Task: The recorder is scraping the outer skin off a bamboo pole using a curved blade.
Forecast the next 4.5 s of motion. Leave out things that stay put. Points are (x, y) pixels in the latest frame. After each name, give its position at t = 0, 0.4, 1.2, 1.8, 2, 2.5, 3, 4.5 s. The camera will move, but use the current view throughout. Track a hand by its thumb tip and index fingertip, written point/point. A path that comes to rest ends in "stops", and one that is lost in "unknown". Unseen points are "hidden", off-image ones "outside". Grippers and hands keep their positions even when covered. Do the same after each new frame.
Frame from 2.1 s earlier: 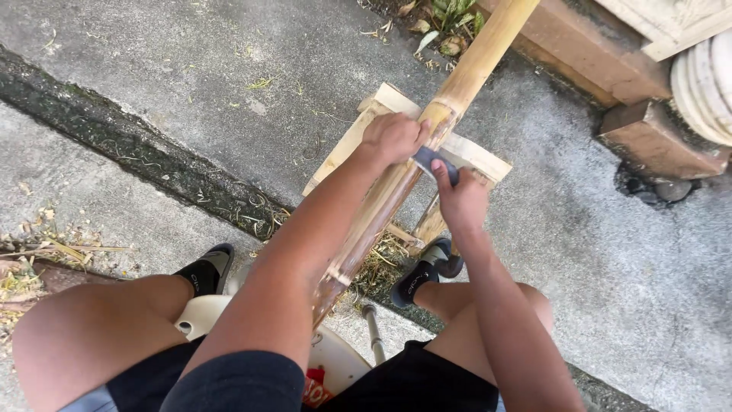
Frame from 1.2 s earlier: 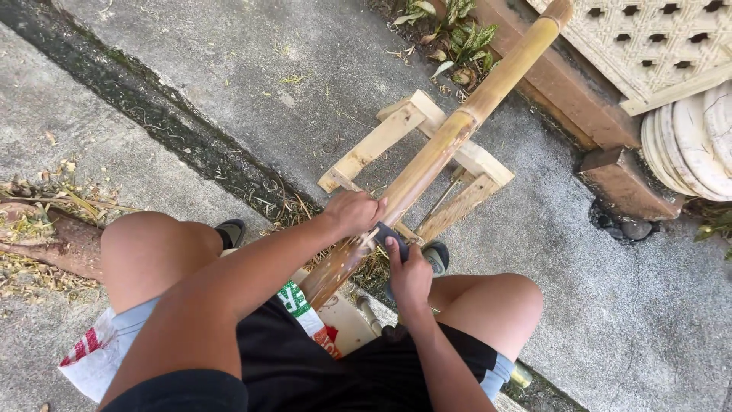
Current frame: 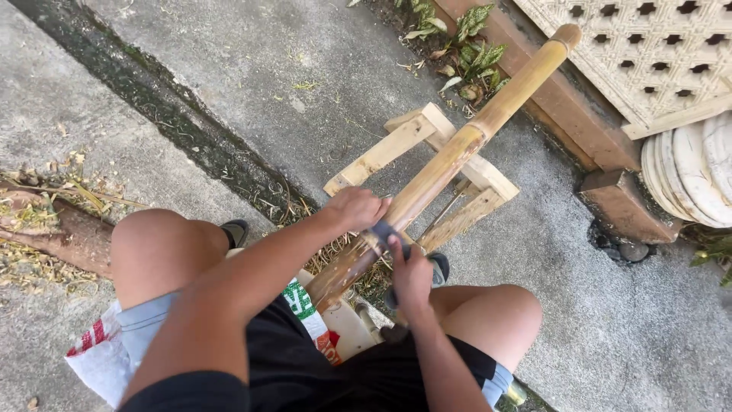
curved blade knife: (399, 245) (415, 220) (397, 241) (396, 238) (379, 252) (380, 254) (463, 181) (485, 164)
left hand: (389, 201)/(365, 224) (400, 178)/(381, 199) (383, 200)/(364, 221) (377, 200)/(359, 220) (360, 213)/(342, 233) (366, 210)/(347, 226) (459, 140)/(435, 152) (478, 119)/(455, 134)
right hand: (391, 239)/(402, 259) (405, 214)/(421, 232) (389, 235)/(405, 254) (385, 232)/(401, 251) (366, 247)/(385, 262) (369, 246)/(387, 264) (459, 171)/(459, 195) (480, 151)/(484, 176)

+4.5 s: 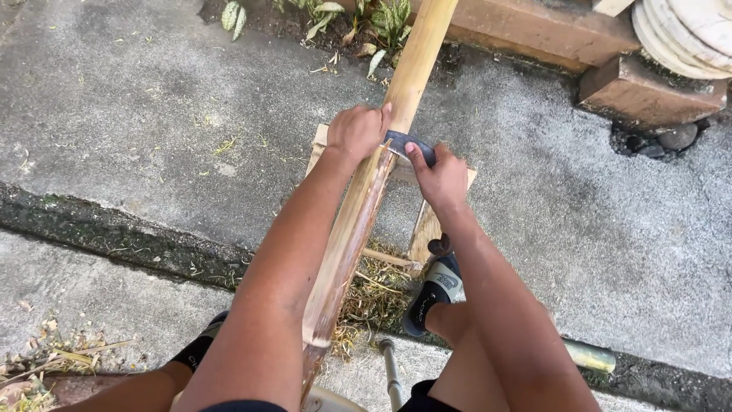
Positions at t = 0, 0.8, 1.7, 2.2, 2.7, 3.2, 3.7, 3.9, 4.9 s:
curved blade knife: (424, 154) (419, 173) (403, 219) (381, 264) (367, 294) (357, 322) stops
left hand: (389, 107)/(377, 133) (384, 125)/(374, 150) (368, 172)/(357, 197) (346, 219)/(336, 239) (330, 253)/(322, 271) (317, 279)/(309, 296) (317, 274)/(307, 294) (315, 273)/(307, 292) (316, 279)/(313, 287)
right hand: (406, 146)/(430, 168) (403, 165)/(423, 186) (385, 214)/(409, 232) (365, 263)/(390, 275) (351, 295)/(378, 304) (340, 321)/(366, 328) (335, 322)/(359, 327) (337, 319)/(364, 325) (337, 322)/(360, 335)

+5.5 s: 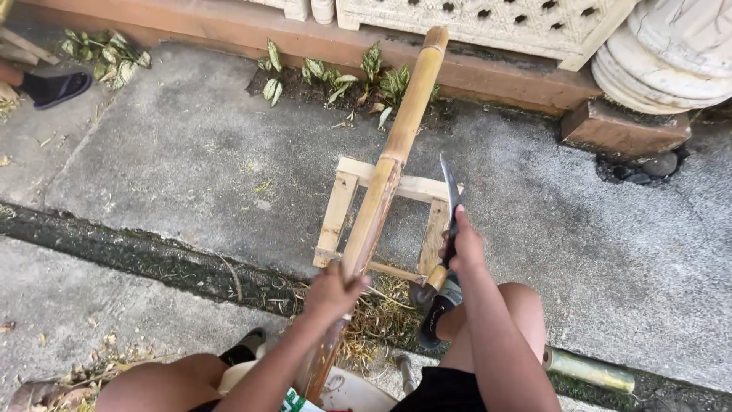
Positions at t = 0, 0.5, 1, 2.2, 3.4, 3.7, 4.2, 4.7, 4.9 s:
curved blade knife: (453, 220) (447, 200) (444, 198) (424, 170) (421, 169) (420, 170) (412, 187) (400, 210) (395, 227)
left hand: (355, 275)/(332, 273) (356, 283)/(334, 245) (369, 286)/(352, 261) (397, 138)/(386, 159) (390, 137)/(384, 163) (390, 139)/(383, 164) (382, 156)/(375, 179) (372, 178)/(366, 197) (367, 192)/(361, 213)
right hand: (462, 204)/(451, 225) (455, 187)/(445, 206) (449, 181)/(442, 199) (408, 165)/(430, 179) (404, 166)/(426, 181) (403, 166)/(424, 180) (396, 184)/(419, 196) (384, 208)/(408, 221) (379, 223)/(402, 237)

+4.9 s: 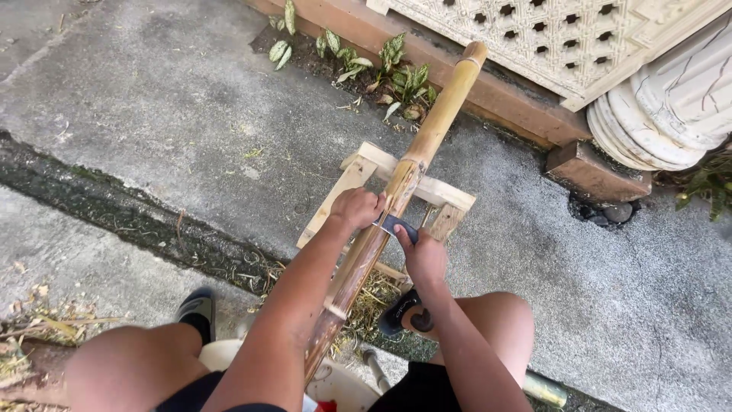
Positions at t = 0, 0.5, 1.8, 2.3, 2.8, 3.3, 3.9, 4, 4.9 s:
curved blade knife: (408, 235) (384, 271) (358, 304) (348, 313) (431, 211) (441, 169) stops
left hand: (385, 193)/(371, 212) (359, 228)/(345, 246) (335, 266)/(322, 280) (330, 264)/(315, 283) (296, 198)/(305, 209) (406, 118)/(399, 125) (420, 131)/(406, 147) (421, 132)/(406, 148) (417, 131)/(403, 154)
right hand: (396, 229)/(414, 246) (372, 267)/(393, 283) (345, 307)/(366, 319) (338, 314)/(359, 326) (422, 203)/(439, 222) (432, 164)/(450, 182) stops

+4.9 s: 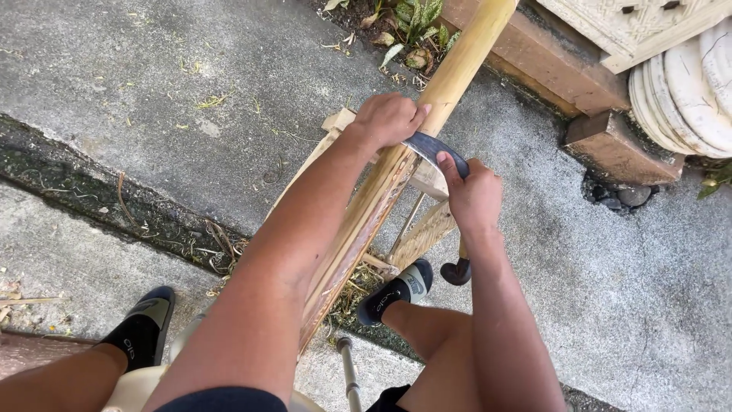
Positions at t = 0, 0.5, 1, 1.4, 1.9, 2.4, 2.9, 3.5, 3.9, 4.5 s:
curved blade knife: (456, 165) (460, 154) (459, 159) (453, 161) (456, 159) (457, 156) (457, 158) (450, 157) (459, 143) (457, 146)
left hand: (429, 102)/(406, 129) (430, 95)/(412, 124) (430, 98)/(406, 128) (426, 101)/(404, 130) (428, 106)/(400, 135) (433, 96)/(406, 123) (430, 100)/(403, 128) (422, 106)/(392, 137) (422, 89)/(404, 119) (417, 97)/(399, 127)
right hand: (440, 155)/(461, 181) (443, 145)/(465, 175) (441, 150)/(463, 176) (437, 155)/(457, 181) (438, 154)/(458, 177) (441, 148)/(462, 175) (440, 150)/(458, 178) (432, 153)/(452, 176) (437, 137)/(467, 160) (434, 140)/(464, 163)

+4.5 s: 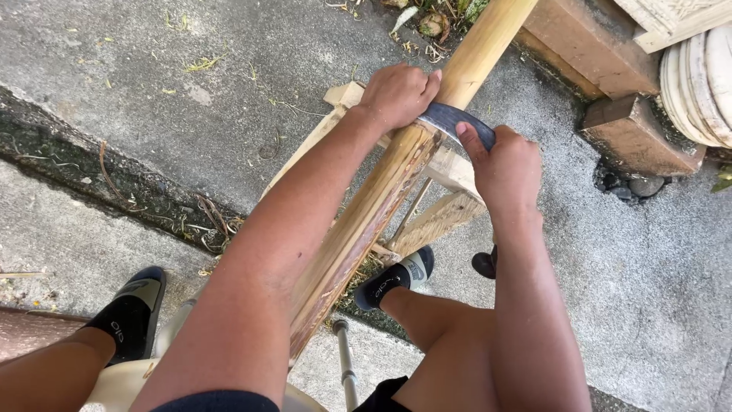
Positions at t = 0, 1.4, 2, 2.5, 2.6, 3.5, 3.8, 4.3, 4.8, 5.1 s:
curved blade knife: (483, 135) (482, 136) (468, 151) (481, 145) (478, 146) (466, 153) (461, 159) (450, 169) (433, 198) (424, 218)
left hand: (441, 74)/(416, 107) (450, 76)/(419, 102) (429, 94)/(397, 126) (452, 85)/(419, 113) (451, 82)/(419, 113) (435, 91)/(403, 125) (431, 98)/(399, 127) (425, 107)/(401, 125) (408, 140)/(383, 161) (400, 164)/(374, 184)
right hand: (458, 129)/(489, 156) (459, 126)/(489, 156) (444, 145)/(475, 168) (460, 136)/(485, 165) (459, 136)/(483, 166) (447, 145)/(472, 170) (442, 152)/(466, 175) (432, 162)/(455, 187) (417, 194)/(441, 213) (410, 218)/(431, 236)

